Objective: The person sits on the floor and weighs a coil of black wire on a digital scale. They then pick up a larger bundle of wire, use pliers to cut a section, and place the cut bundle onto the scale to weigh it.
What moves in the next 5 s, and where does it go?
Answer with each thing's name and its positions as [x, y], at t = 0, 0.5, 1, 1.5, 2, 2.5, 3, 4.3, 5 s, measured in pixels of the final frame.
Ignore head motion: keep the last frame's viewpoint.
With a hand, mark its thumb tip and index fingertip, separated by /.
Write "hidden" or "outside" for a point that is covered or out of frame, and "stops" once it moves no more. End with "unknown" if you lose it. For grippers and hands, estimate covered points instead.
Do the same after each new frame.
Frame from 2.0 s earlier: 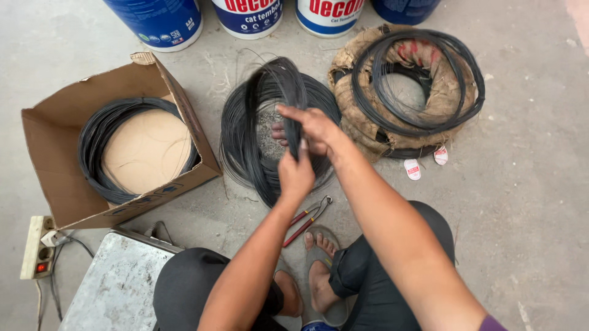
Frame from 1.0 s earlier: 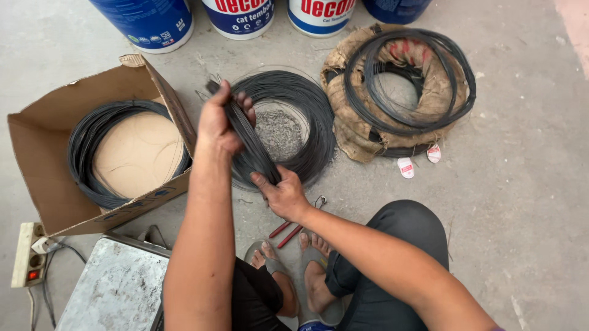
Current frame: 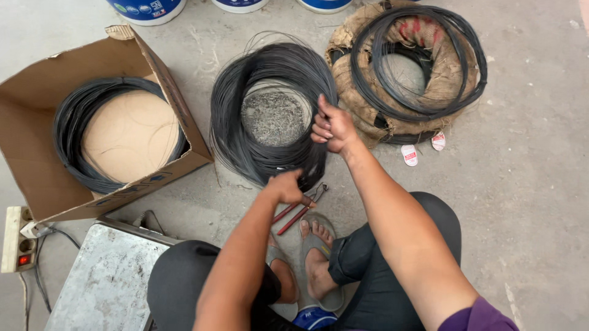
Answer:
small coil of black wire: [274, 118] [272, 138] [273, 136] [268, 142] [270, 147] [270, 148] [268, 141] [280, 75] [232, 75]
left hand: [313, 206]/[305, 177] [318, 185]/[309, 190] [309, 175]/[303, 174] [305, 187]/[292, 177] [308, 192]/[300, 179] [302, 183]/[298, 181] [308, 188]/[303, 184] [312, 133]/[297, 139] [251, 93]/[250, 109]
right hand: [321, 93]/[324, 116] [314, 105]/[324, 118] [315, 122]/[328, 132] [301, 158]/[311, 167] [301, 161]/[310, 168] [304, 160]/[310, 170] [310, 148]/[309, 160] [289, 38]/[300, 56] [346, 93]/[375, 98]

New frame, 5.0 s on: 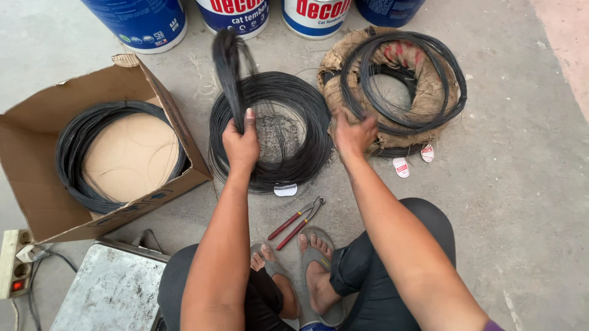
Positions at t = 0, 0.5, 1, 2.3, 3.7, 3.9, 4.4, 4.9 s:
small coil of black wire: [234, 97] [243, 98] [253, 105] [231, 98] [232, 110] [237, 113] stops
red-handled pliers: [298, 222] [298, 222] [298, 222] [297, 217] [305, 186] [304, 189] [304, 188] [307, 185]
left hand: [251, 112]/[250, 127] [264, 106]/[264, 122] [265, 105]/[260, 116] [241, 101]/[244, 115] [245, 112]/[248, 125] [250, 110]/[253, 125] stops
right hand: [336, 110]/[363, 114] [265, 126]/[257, 122] [266, 106]/[264, 93] [287, 208]/[310, 209] [302, 189]/[304, 179] [299, 190]/[303, 181] [301, 190]/[303, 180] [304, 186]/[306, 175]

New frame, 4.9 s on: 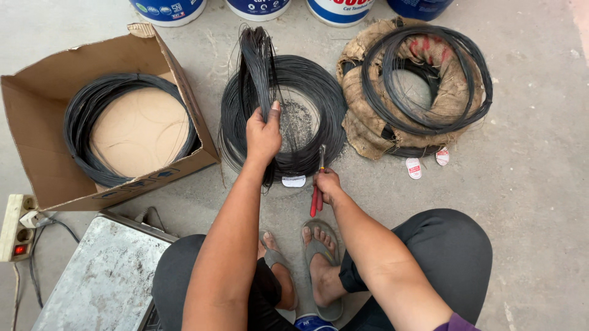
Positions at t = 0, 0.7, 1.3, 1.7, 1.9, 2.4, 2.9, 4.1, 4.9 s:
small coil of black wire: [260, 101] [262, 103] [266, 104] [258, 102] [257, 102] [262, 103] [257, 100] [241, 127] [119, 134]
left hand: [276, 100]/[277, 118] [279, 99]/[279, 117] [282, 103]/[282, 118] [278, 100]/[277, 114] [276, 101]/[275, 114] [279, 101]/[279, 116] [270, 92]/[275, 110] [276, 134]/[273, 169] [62, 203]/[28, 207]
right hand: [314, 182]/[317, 171] [315, 182]/[317, 173] [313, 181]/[314, 173] [308, 185]/[306, 177] [309, 185]/[307, 178] [315, 184]/[311, 178] [320, 183]/[320, 177] [211, 193]/[208, 195] [205, 173]/[208, 187]

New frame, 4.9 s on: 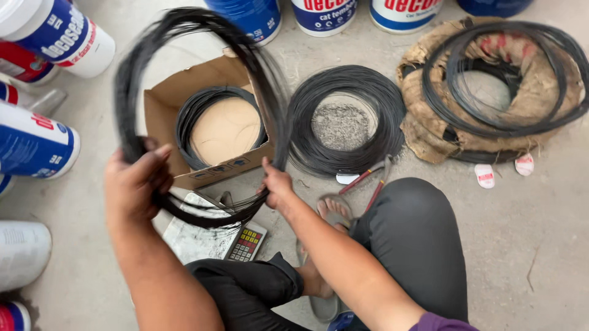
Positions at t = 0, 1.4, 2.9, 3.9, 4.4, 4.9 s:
small coil of black wire: [202, 118] [230, 167] [190, 259] [182, 264] [184, 265] [159, 276]
left hand: [167, 150]/[150, 150] [175, 203]/[183, 212] [198, 306]/[205, 308] [183, 309]/outside [193, 312]/[203, 315] outside
right hand: [262, 157]/[264, 170] [281, 181]/[286, 192] [224, 228]/[231, 205] [210, 236]/[237, 212] [209, 254]/[233, 242] [199, 249]/[222, 244]

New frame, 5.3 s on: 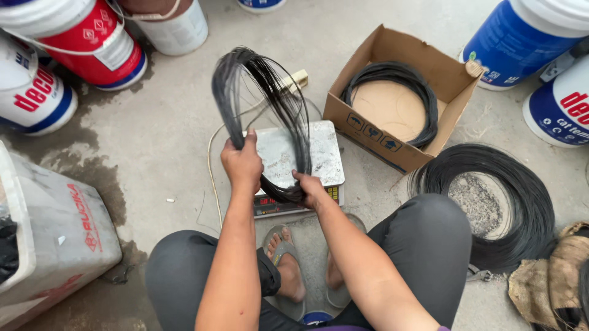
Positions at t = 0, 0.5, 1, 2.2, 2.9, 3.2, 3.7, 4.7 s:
small coil of black wire: [264, 126] [287, 118] [285, 132] [297, 133] [288, 140] [306, 135] [304, 130] [296, 100]
left hand: [250, 132]/[251, 142] [279, 100]/[268, 107] [289, 127]/[285, 123] [256, 135]/[248, 112] [287, 135]/[293, 119] [270, 114]/[270, 110] [263, 102]/[260, 100] [226, 89]/[220, 90]
right hand: [288, 169]/[296, 177] [322, 133]/[328, 119] [323, 129]/[322, 78] [326, 124]/[337, 120] [325, 136]/[320, 110] [342, 131]/[342, 107] [343, 126]/[352, 120] [377, 101]/[383, 113]

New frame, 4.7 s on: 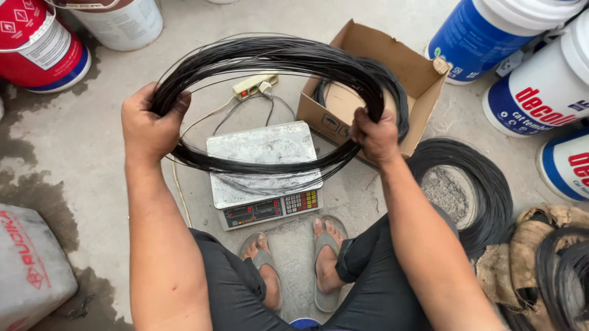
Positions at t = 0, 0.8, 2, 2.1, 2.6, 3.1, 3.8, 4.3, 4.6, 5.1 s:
small coil of black wire: [269, 109] [273, 152] [273, 143] [271, 145] [275, 133] [257, 124] [273, 133] [269, 133] [270, 132] [276, 133]
left hand: [185, 97]/[178, 100] [268, 141]/[270, 133] [241, 120]/[244, 118] [250, 124]/[243, 117] [242, 125]/[168, 69] [264, 97]/[259, 100] [265, 124]/[264, 128] [255, 120]/[253, 124] [259, 114]/[250, 122] [269, 126]/[264, 127]
right hand: [355, 106]/[362, 119] [304, 150]/[299, 123] [308, 130]/[312, 127] [309, 133]/[301, 119] [303, 130]/[313, 126] [248, 169]/[263, 140] [284, 127]/[293, 116] [283, 124]/[286, 120] [265, 151]/[266, 138] [258, 134]/[258, 138]

